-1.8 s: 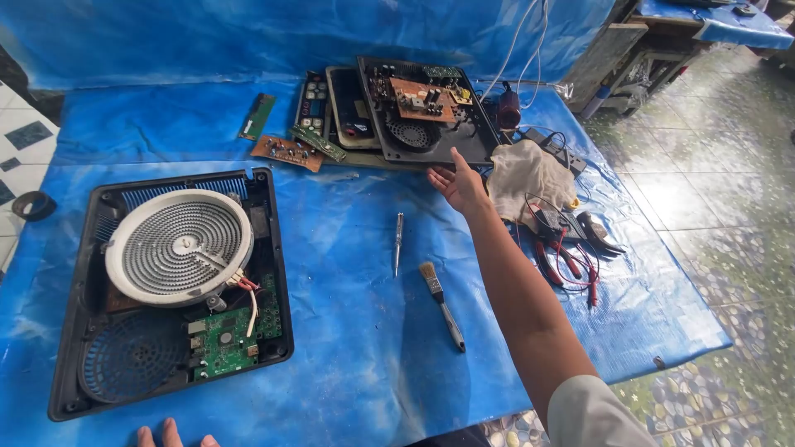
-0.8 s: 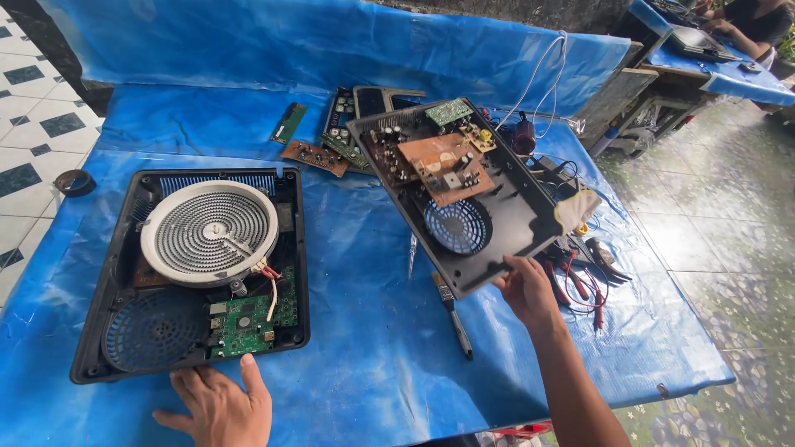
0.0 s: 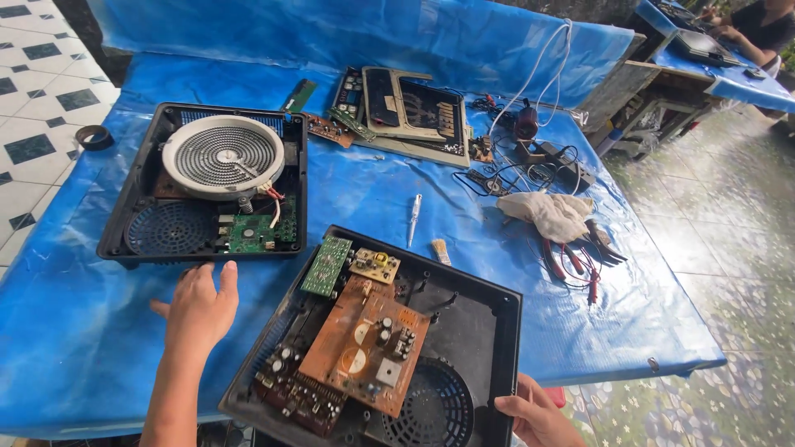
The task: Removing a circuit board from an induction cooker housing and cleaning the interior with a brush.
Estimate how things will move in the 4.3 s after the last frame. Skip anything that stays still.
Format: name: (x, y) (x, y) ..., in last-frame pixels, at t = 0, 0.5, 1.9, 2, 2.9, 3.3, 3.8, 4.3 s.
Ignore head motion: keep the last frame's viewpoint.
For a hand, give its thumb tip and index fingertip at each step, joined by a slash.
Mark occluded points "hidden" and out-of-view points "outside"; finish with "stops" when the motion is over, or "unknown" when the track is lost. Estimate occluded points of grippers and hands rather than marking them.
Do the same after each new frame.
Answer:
black plastic cooker housing with round vent: (379, 354) (395, 344) (398, 338) stops
cooker base with round heating element: (211, 184) (211, 184) (286, 93) (330, 89) (397, 120) stops
small green circuit board: (325, 266) (320, 272) (321, 279) (321, 279) (321, 279) (323, 289) (309, 331) (340, 253)
small yellow circuit board: (374, 264) (364, 263) (355, 263) stops
long orange circuit board: (342, 329) (350, 332) (334, 311) stops
square orange circuit board with capacitors: (383, 353) (396, 339) (381, 326) stops
dark brown circuit board with many components: (298, 390) (329, 401) (328, 392) stops
left hand: (229, 263)/(216, 268) (241, 310)/(243, 302) (293, 346)/(294, 334) (294, 345)/(293, 334) (288, 343)/(293, 333) stops
right hand: (497, 392)/(491, 376) (501, 316)/(507, 313) (370, 125)/(363, 139) (399, 121)/(392, 132) (322, 280)/(311, 234) (325, 302)/(319, 250) (322, 377)/(319, 355) (353, 293)/(355, 280)

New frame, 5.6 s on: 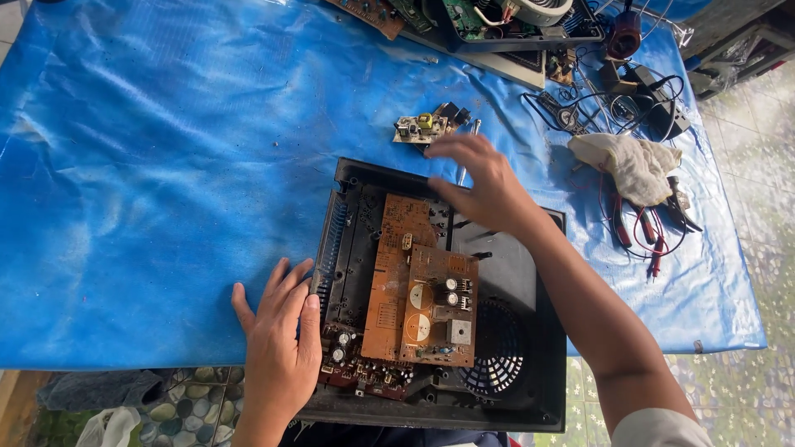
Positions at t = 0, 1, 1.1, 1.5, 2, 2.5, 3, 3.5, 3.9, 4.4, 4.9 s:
long orange circuit board: (393, 276) (426, 183) (428, 154) (410, 143) (404, 122) stops
square orange circuit board with capacitors: (441, 305) (495, 145) (507, 115) (492, 112) (495, 127) stops
flat maroon circuit board: hidden (409, 269) (409, 269) (409, 269) (409, 269) (407, 272) (431, 110) (418, 81) stops
dark brown circuit board with many components: (366, 370) (366, 370) (366, 370) (366, 370) (366, 370) (366, 370) (366, 370) (366, 361) (370, 359) (417, 113) (400, 85)
right hand: (430, 181)/(425, 154) (480, 90)/(461, 90) (496, 74)/(471, 62) (529, 103)/(530, 106) (430, 274)/(401, 230) (434, 280)/(398, 242) (445, 111)/(449, 121) (387, 376)/(376, 318) (406, 347)/(393, 347) (437, 118)/(432, 114) (398, 121)/(398, 115)

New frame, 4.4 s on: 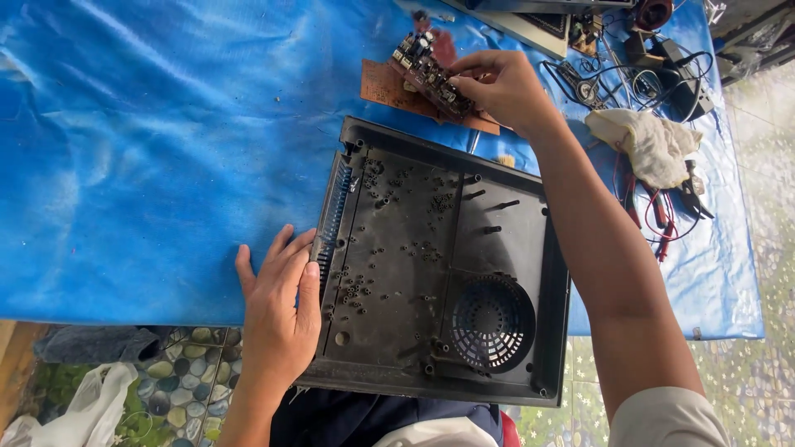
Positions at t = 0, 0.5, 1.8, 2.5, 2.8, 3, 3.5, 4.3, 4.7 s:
black plastic cooker housing with round vent: (441, 266) (441, 266) (437, 277) (430, 278) (448, 290) (451, 302) (323, 315) (272, 270) (250, 285)
dark brown circuit board with many components: (431, 75) (422, 51) stops
small paintbrush: (506, 161) (506, 161) (506, 161) (506, 161) (506, 161) (506, 161) (506, 161) (469, 164) (500, 167)
left hand: (311, 267)/(325, 248) (312, 268)/(327, 249) (310, 264)/(321, 244) (312, 270)/(307, 249) (310, 306)/(300, 274) (295, 350)/(279, 315) (128, 389)/(155, 343) (147, 350)/(177, 326) (119, 328)/(192, 331)
right hand: (453, 80)/(447, 76) (412, 79)/(412, 72) (505, 161)/(502, 159) (653, 333)/(655, 322) (652, 311)/(657, 299) (589, 328)/(566, 308) (464, 370)/(461, 325) (483, 192)/(485, 180) (504, 203)/(518, 189)

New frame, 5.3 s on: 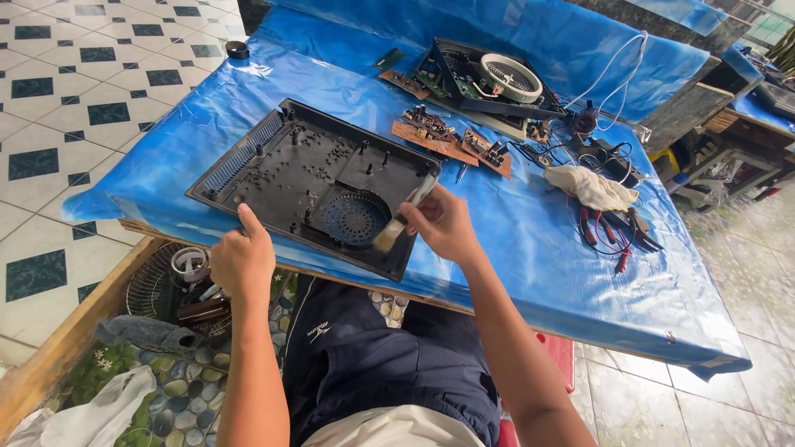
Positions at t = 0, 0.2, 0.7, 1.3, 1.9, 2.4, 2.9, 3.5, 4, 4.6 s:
black plastic cooker housing with round vent: (320, 189) (319, 186) (320, 187) (320, 161) (313, 156) (314, 154) (320, 150) (318, 154) stops
small paintbrush: (406, 214) (412, 219) (371, 237) (388, 226) (408, 211) (423, 201) (411, 213) (416, 203) (414, 161) (387, 149)
left hand: (239, 206)/(261, 251) (254, 215)/(285, 261) (258, 215)/(279, 258) (266, 144)/(261, 158) (273, 163)/(269, 177) (273, 164)/(271, 171) (272, 156)/(274, 162) (271, 158)/(273, 164) (271, 164)/(272, 172) (274, 165)/(272, 172)
right hand: (403, 208)/(407, 204) (403, 216)/(411, 214) (366, 237)/(362, 236) (377, 209)/(386, 218) (395, 182)/(390, 183) (404, 165)/(396, 171) (400, 184)/(395, 190) (409, 179)/(402, 170) (402, 139)/(396, 130) (377, 130)/(374, 120)

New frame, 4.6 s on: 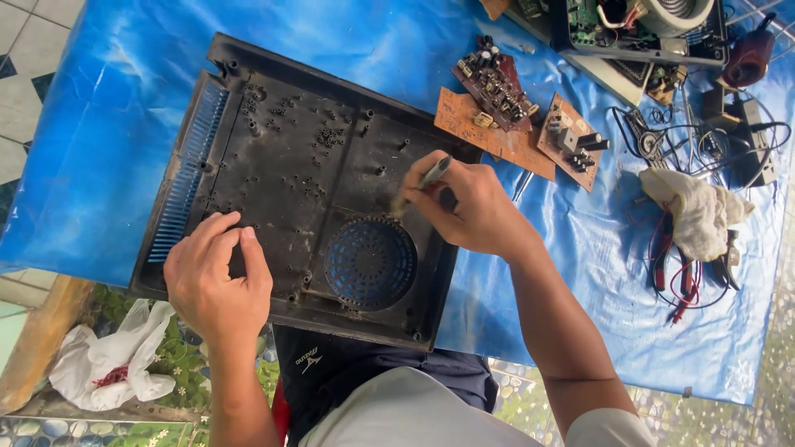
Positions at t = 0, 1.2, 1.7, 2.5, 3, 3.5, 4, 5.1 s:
small paintbrush: (421, 186) (458, 153) (439, 179) (438, 180) (419, 194) (423, 149) (393, 140) (392, 167)
right hand: (409, 199)/(406, 189) (449, 150)/(440, 146) (432, 185)/(425, 174) (429, 183)/(426, 181) (403, 199)/(400, 200) (413, 155)/(404, 152) (382, 147)/(375, 139) (386, 173)/(377, 169)

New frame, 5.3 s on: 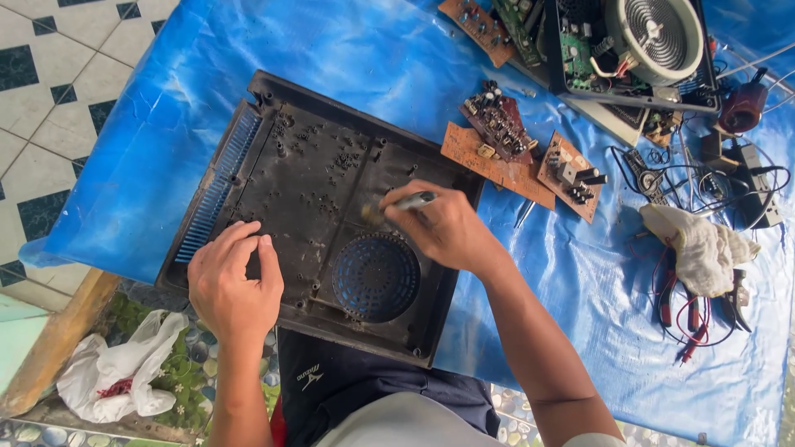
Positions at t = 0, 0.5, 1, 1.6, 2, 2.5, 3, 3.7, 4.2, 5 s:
black plastic cooker housing with round vent: (327, 222) (327, 223) (329, 219) (329, 220) (328, 221) (327, 223) (326, 222) (328, 225) (328, 225) (424, 245)
small paintbrush: (399, 205) (430, 216) (394, 205) (378, 193) (391, 184) (416, 189) (431, 216) (397, 203) (407, 205) (544, 236)
left hand: (270, 235)/(264, 243) (267, 236)/(263, 243) (268, 233)/(264, 240) (269, 235)/(265, 240) (270, 233)/(264, 241) (265, 237)/(261, 238) (173, 229)/(137, 217) (191, 233)/(177, 219) (192, 229)/(180, 214) (298, 248)/(295, 234)
right hand: (387, 207)/(380, 206) (416, 221)/(413, 224) (388, 203)/(376, 204) (370, 194)/(377, 209) (376, 188)/(378, 196) (405, 191)/(396, 194) (417, 215)/(415, 219) (379, 206)/(374, 206) (387, 191)/(396, 203) (538, 226)/(536, 232)

